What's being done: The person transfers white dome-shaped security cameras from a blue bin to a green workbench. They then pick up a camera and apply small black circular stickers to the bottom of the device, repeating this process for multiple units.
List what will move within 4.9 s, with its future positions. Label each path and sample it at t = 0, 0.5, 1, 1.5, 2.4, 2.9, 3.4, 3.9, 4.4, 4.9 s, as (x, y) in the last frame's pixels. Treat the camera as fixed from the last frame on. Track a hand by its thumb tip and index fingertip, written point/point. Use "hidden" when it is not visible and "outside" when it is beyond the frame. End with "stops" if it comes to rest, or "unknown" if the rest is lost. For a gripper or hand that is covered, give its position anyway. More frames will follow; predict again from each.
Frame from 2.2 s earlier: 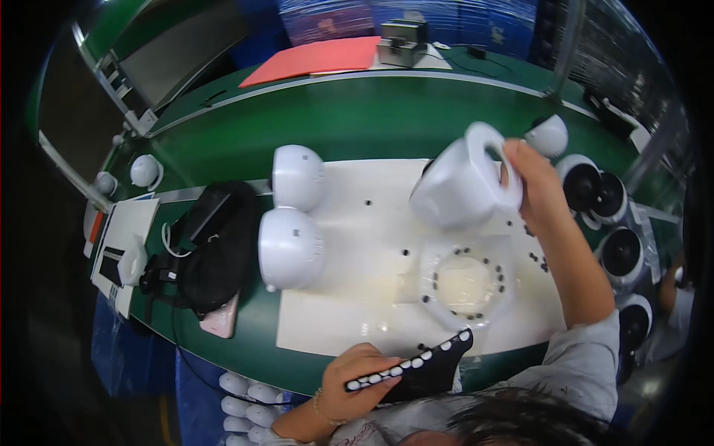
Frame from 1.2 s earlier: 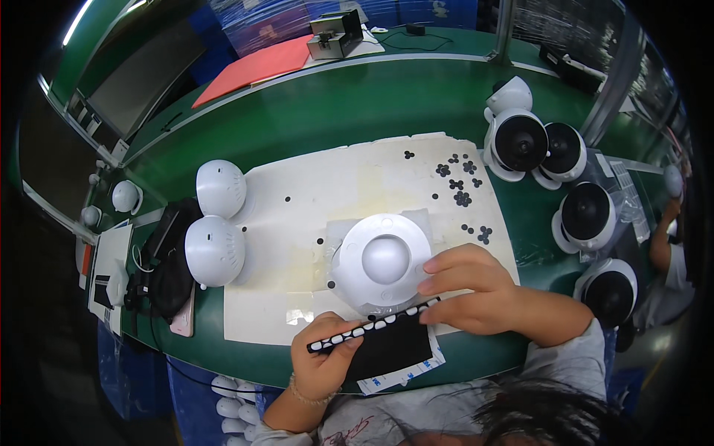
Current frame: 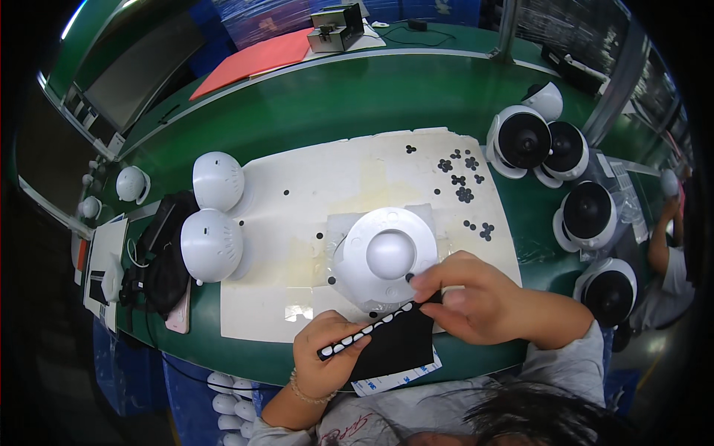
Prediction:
left hand: (365, 337)/(363, 323) (363, 339)/(362, 324) (374, 345)/(382, 327) (370, 345)/(380, 325) (373, 343)/(381, 323) (376, 338)/(378, 322) (382, 341)/(379, 325) (374, 340)/(373, 325) (373, 339)/(372, 324) unknown
right hand: (428, 322)/(418, 297) (440, 348)/(429, 311) (419, 227)/(421, 140) (421, 236)/(399, 202) (419, 280)/(409, 263) (411, 302)/(408, 297) (432, 316)/(422, 307) (439, 277)/(437, 268) stops

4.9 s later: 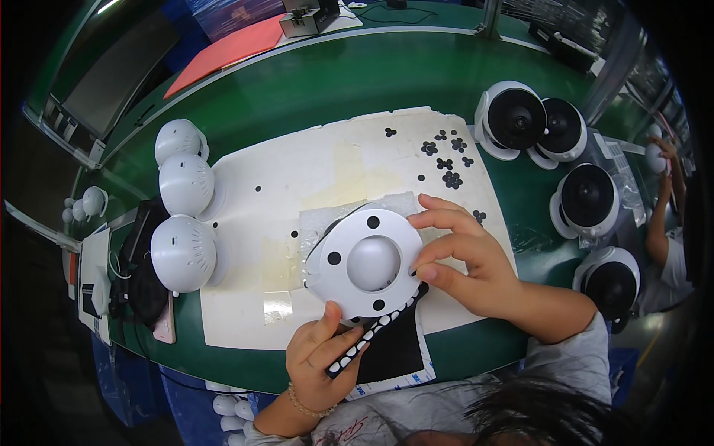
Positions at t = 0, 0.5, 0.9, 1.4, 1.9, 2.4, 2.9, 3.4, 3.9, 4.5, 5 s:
black sticker sheet: (389, 344) (390, 346) (386, 347) (333, 350) (340, 344) (358, 360) (366, 357) (370, 348) (374, 350) (370, 350) (376, 343)
white dome security camera: (365, 262) (365, 263) (371, 257) (423, 68) (460, 70) stops
white dome security camera: (180, 142) (180, 142) (180, 142) (180, 142) (196, 107) (321, 277) (359, 254) stops
right hand: (422, 278)/(418, 271) (426, 283)/(422, 269) (416, 246)/(408, 252) (385, 105)/(393, 105) (257, 130)/(261, 113) (397, 220)/(391, 217) (415, 336)/(403, 293) (434, 316)/(424, 312) (418, 322)/(401, 275) (429, 324)/(414, 313) (435, 343)/(439, 349)

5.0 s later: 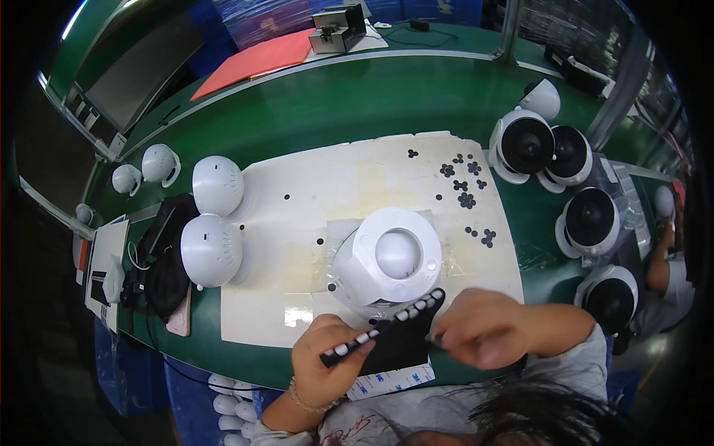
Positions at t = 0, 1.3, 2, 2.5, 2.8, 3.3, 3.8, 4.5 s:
white dome security camera: (386, 259) (378, 267) (385, 266) (385, 264) (389, 264) (387, 264) (390, 266) (444, 86)
left hand: (368, 348)/(365, 334) (377, 354)/(385, 336) (378, 352)/(387, 334) (382, 352)/(386, 333) (380, 352)/(387, 332) (378, 351)/(384, 333) (375, 352)/(384, 334) (366, 352)/(367, 328)
right hand: (448, 339)/(454, 337) (403, 254)/(382, 210) (422, 301)/(417, 289) (417, 313)/(415, 303) (426, 325)/(423, 307) (445, 275)/(443, 267) (449, 281)/(446, 266) (432, 127)/(431, 122)

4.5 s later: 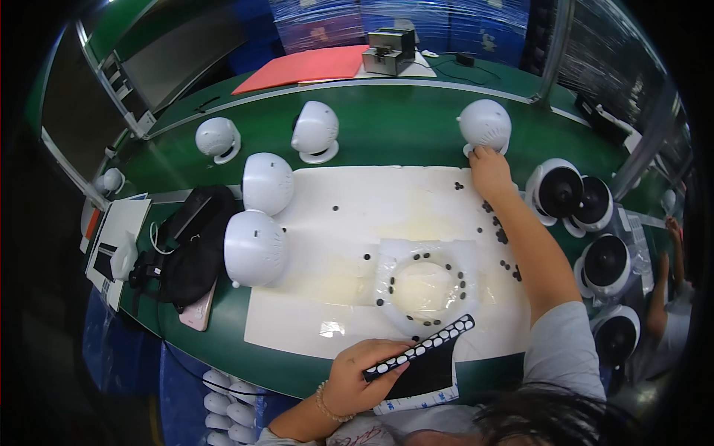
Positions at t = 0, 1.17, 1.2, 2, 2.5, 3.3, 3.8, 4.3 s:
black sticker sheet: (422, 363) (419, 365) (419, 366) (431, 369) (433, 366) stops
white dome security camera: (485, 126) (606, 178) stops
white dome security camera: (316, 130) (437, 281) (440, 283) (444, 284) (444, 284) (441, 288) (439, 287) (427, 296)
left hand: (402, 368)/(408, 345) (398, 366)/(390, 355) (397, 365)/(389, 355) (409, 364)/(399, 358) (406, 370)/(410, 357) (407, 368)/(421, 359) stops
right hand: (471, 164)/(469, 159) (467, 278)/(463, 248) (469, 293)/(469, 257) (470, 356)/(465, 343) (472, 354)/(471, 345) (472, 265)/(487, 193) (473, 268)/(486, 226) (442, 285)/(424, 230)

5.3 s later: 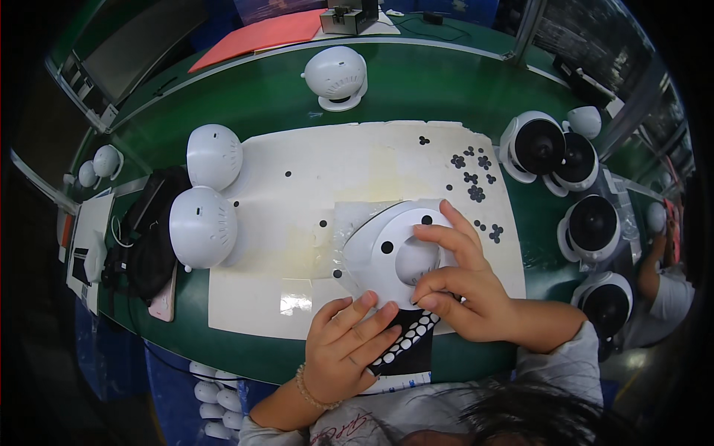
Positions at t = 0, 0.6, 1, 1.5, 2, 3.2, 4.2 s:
white dome security camera: (397, 254) (404, 253) (408, 250) (412, 251) (409, 252) (404, 163) (526, 86)
white dome security camera: (336, 76) (336, 76) (336, 76) (336, 76) (336, 76) (336, 76) (460, 116)
right hand: (422, 309)/(421, 300) (430, 340)/(426, 330) (434, 332)/(437, 320) (454, 277)/(450, 268) unknown

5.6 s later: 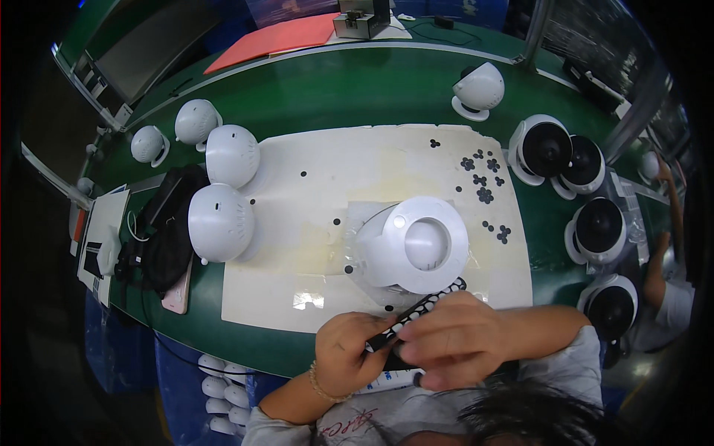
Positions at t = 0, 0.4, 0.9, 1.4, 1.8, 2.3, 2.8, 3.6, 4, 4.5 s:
black sticker sheet: (411, 327) (420, 330) (423, 329) (421, 336) (420, 337) (421, 336) (421, 337) (420, 331) (416, 335) (423, 330)
white dome security camera: (411, 245) (411, 245) (414, 255) (405, 256) (398, 260) (413, 250) stops
left hand: (386, 337)/(388, 321) (388, 336)/(398, 315) (382, 342)/(399, 328) (385, 344)/(402, 324) (390, 345)/(403, 325) (390, 339)/(405, 320) stops
right hand: (423, 368)/(408, 374) (453, 275)/(454, 247) (455, 229)/(449, 170) (435, 249)/(419, 201) (419, 253)/(402, 206) (440, 299)/(436, 283) (436, 298)/(434, 292) (427, 351)/(424, 341) (432, 337)/(429, 334) (463, 275)/(464, 270)

